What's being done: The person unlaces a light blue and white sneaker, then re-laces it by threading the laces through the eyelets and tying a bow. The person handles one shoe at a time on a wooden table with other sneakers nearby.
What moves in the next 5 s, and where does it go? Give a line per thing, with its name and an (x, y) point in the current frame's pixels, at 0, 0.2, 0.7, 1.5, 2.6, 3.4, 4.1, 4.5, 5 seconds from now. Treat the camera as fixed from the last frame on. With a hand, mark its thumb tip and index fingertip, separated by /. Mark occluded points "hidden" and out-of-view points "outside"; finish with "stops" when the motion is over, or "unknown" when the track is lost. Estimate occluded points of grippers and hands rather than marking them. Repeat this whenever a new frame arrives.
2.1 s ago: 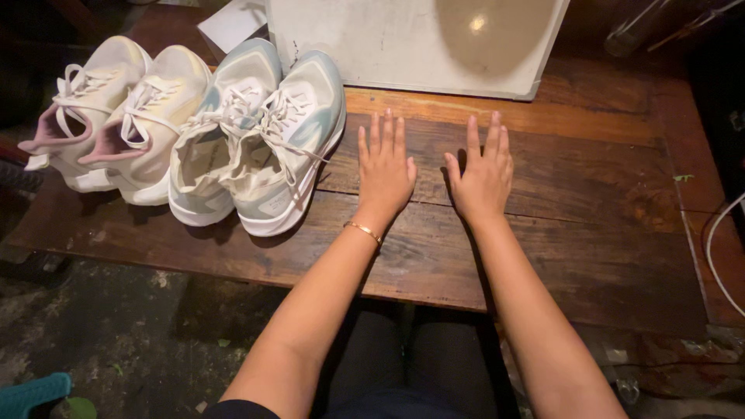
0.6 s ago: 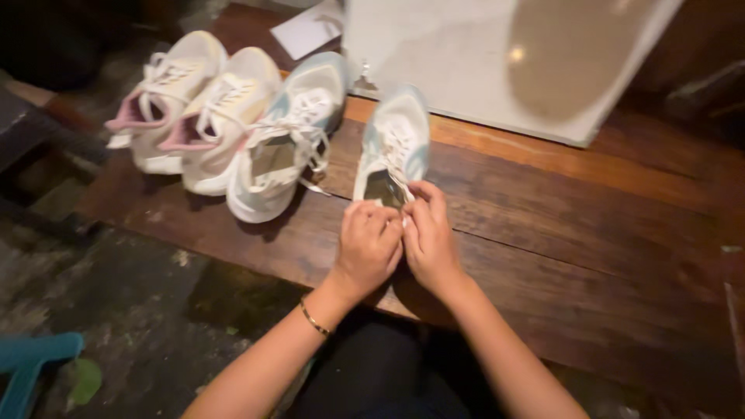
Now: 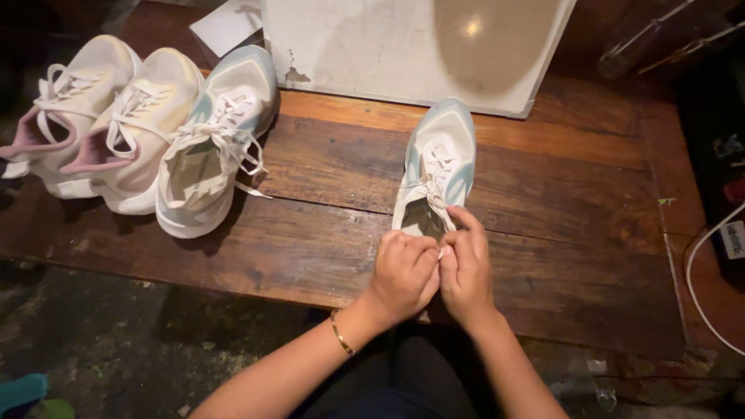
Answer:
light blue and white sneaker: (435, 184) (448, 189) (448, 220) (445, 229) (446, 228) (446, 228) (446, 228) (447, 226) (438, 221)
white shoelace: (435, 178) (435, 178) (451, 216) (451, 213) (460, 225) (452, 219) (455, 215) (456, 216) (449, 216)
left hand: (440, 266)/(439, 252) (434, 253)/(435, 237) (436, 229)/(428, 219) (450, 179)/(446, 179) (452, 236)/(440, 231) (408, 170)/(417, 171) (379, 203)/(356, 207) (426, 247)/(434, 232) (417, 249)/(424, 235)
right hand: (448, 248)/(445, 243) (456, 235)/(465, 216) (456, 230)/(460, 229) (451, 216)/(442, 214) (474, 229)/(462, 221) (465, 243)/(461, 224) (527, 218)/(533, 208) (451, 247)/(459, 246) (464, 239)/(462, 239)

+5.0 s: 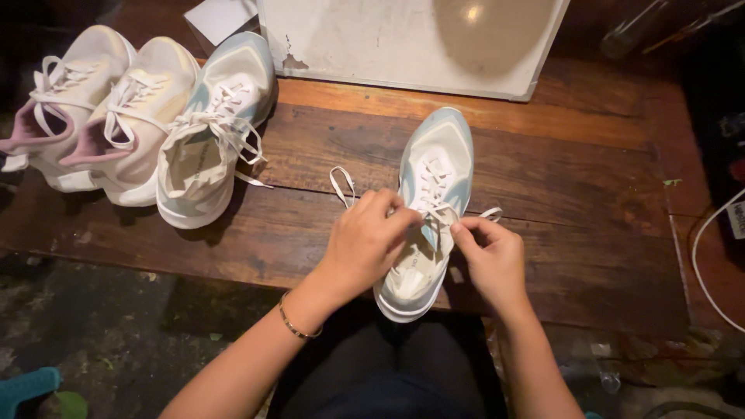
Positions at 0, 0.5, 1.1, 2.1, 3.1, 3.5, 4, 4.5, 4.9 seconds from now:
light blue and white sneaker: (428, 209) (430, 211) (430, 212) (429, 211) (418, 207) (405, 204) (439, 200) (435, 200) (431, 200)
white shoelace: (435, 203) (438, 193) (434, 191) (431, 198) (421, 197) (405, 197) (445, 193) (438, 190) (432, 190)
left hand: (408, 238)/(413, 224) (430, 215)/(424, 208) (452, 231)/(436, 220) (411, 193)/(409, 190) (433, 224)/(423, 221) (416, 226)/(413, 224) (355, 155)/(340, 142) (422, 218)/(410, 209) (404, 196)/(398, 201)
right hand: (455, 227)/(453, 227) (458, 226)/(456, 234) (459, 226)/(454, 233) (462, 225)/(459, 233) (450, 222)/(450, 232) (434, 223)/(432, 234) (474, 222)/(473, 227) (435, 215)/(442, 196) (424, 211)/(429, 199)

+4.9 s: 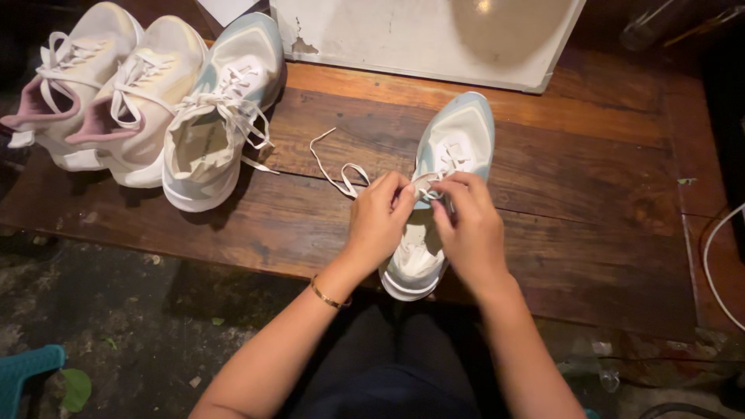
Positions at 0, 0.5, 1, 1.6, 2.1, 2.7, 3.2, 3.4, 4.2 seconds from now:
left hand: (412, 187)/(405, 191) (409, 188)/(403, 195) (412, 188)/(406, 194) (410, 188)/(403, 193) (412, 189)/(406, 194) (411, 190)/(404, 196) (410, 190)/(405, 194) (400, 186)/(394, 190) (400, 196)/(392, 200)
right hand: (431, 203)/(437, 190) (499, 192)/(496, 186) (428, 210)/(435, 204) (427, 192)/(432, 182) (488, 188)/(497, 184) (502, 181)/(511, 188) (419, 200)/(428, 196) (453, 218)/(460, 219) (454, 199)/(453, 204)

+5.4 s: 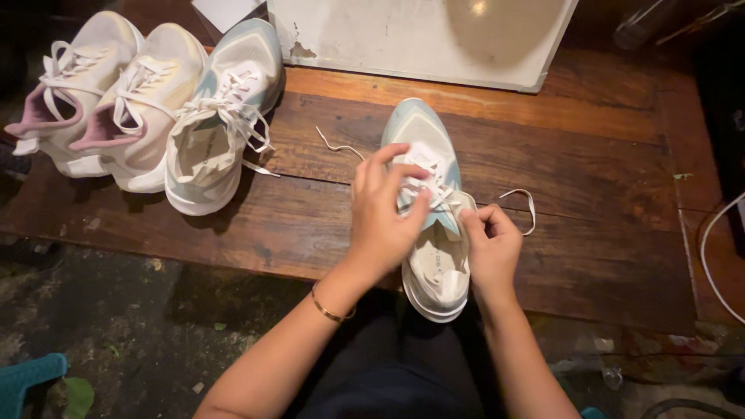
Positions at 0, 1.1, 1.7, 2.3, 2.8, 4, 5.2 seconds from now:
light blue and white sneaker: (426, 204) (429, 206) (430, 205) (433, 206) (430, 207) (435, 205) (449, 211)
white shoelace: (430, 189) (437, 185) (430, 174) (434, 185) (436, 175) (433, 189) (457, 192)
left hand: (424, 201)/(418, 185) (464, 208)/(449, 196) (452, 199)/(435, 188) (416, 183)/(411, 181) (452, 205)/(445, 196) (372, 181)/(381, 177) (415, 186)/(414, 192)
right hand: (466, 211)/(466, 223) (470, 214)/(467, 224) (472, 214)/(468, 221) (475, 214)/(471, 221) (469, 214)/(464, 220) (480, 216)/(478, 225) (456, 231)/(463, 238)

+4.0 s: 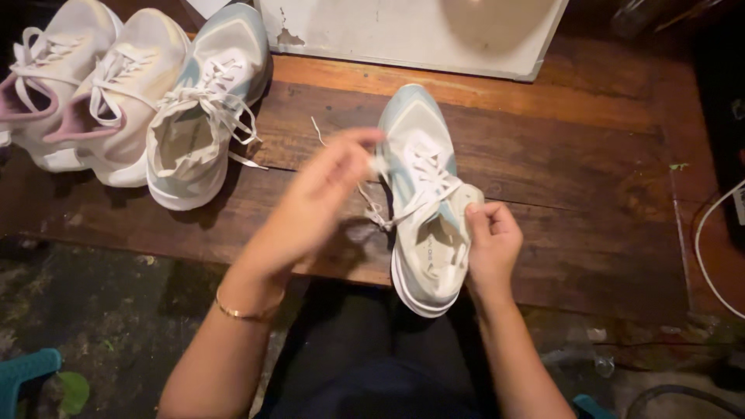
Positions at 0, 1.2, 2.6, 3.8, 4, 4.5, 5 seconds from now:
white shoelace: (424, 182) (449, 184) (423, 182) (452, 184) (453, 184) (438, 179) (441, 184)
left hand: (359, 174)/(369, 170) (406, 179)/(405, 184) (405, 179)/(402, 191) stops
right hand: (472, 208)/(471, 217) (447, 224)/(455, 231) (419, 188)/(424, 181) (525, 180)/(538, 168) (490, 181)/(510, 160) (439, 190)/(447, 189) (448, 195)/(451, 196)

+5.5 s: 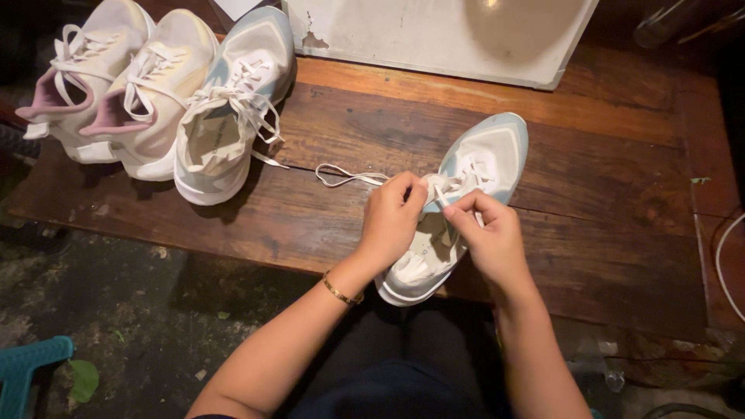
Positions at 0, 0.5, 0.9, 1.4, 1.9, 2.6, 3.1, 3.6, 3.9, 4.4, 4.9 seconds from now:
light blue and white sneaker: (456, 207) (451, 206) (451, 206) (451, 207) (451, 206) (448, 203) (451, 203) (426, 215) (423, 219) (440, 226) (439, 226)
white shoelace: (458, 187) (455, 188) (455, 188) (456, 186) (458, 188) (455, 180) (460, 177) (457, 195) (443, 198) (437, 227) (451, 214)
left hand: (424, 182)/(420, 195) (428, 189)/(423, 199) (430, 189)/(424, 195) (431, 189)/(426, 193) (424, 186)/(424, 192) (415, 188)/(411, 192) (425, 190)/(421, 174) (453, 200)/(442, 193) (445, 207)/(436, 202) (442, 228)/(441, 226) (439, 210)/(442, 201)
right hand: (447, 210)/(449, 216) (450, 219)/(453, 227) (440, 195)/(449, 189) (442, 202)/(444, 203) (472, 199)/(473, 206) (442, 218)/(462, 212) (482, 218)/(479, 215) (478, 208)/(468, 206) (473, 207)/(463, 202) (503, 206)/(506, 191) (488, 211)/(482, 198)

